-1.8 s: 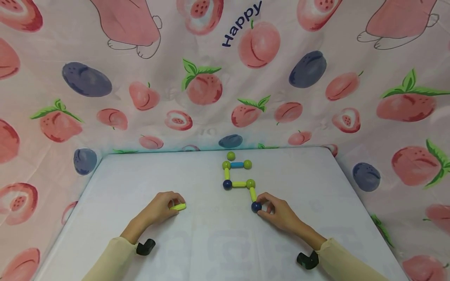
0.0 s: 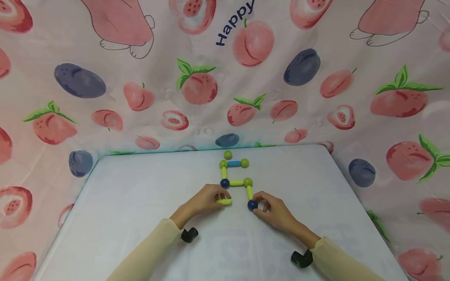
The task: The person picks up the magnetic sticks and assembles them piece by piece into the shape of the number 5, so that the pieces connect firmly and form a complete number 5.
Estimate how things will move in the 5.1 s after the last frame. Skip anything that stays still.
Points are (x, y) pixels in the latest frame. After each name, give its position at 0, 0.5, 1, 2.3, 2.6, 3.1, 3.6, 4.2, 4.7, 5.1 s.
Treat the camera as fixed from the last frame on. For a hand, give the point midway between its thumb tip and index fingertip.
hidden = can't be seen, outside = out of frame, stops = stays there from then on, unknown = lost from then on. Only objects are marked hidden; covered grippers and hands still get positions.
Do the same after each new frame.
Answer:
yellow-green magnetic stick: (224, 201) (234, 205) (240, 206) stops
left hand: (228, 202) (239, 205) (244, 206) (241, 192) (238, 175) (231, 154) stops

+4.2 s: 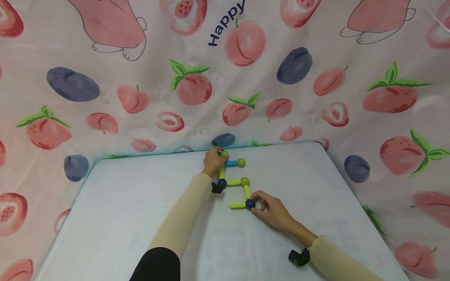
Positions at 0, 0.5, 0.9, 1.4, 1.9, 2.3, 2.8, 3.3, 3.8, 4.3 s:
green magnetic ball: (225, 155) (225, 155) (225, 153) (225, 151) (222, 155) (219, 165) (219, 186) (221, 200) (223, 203) (223, 203)
left hand: (227, 153) (227, 154) (227, 153) (227, 151) (225, 155) (221, 165) (221, 186) (224, 200) (226, 204) (226, 204)

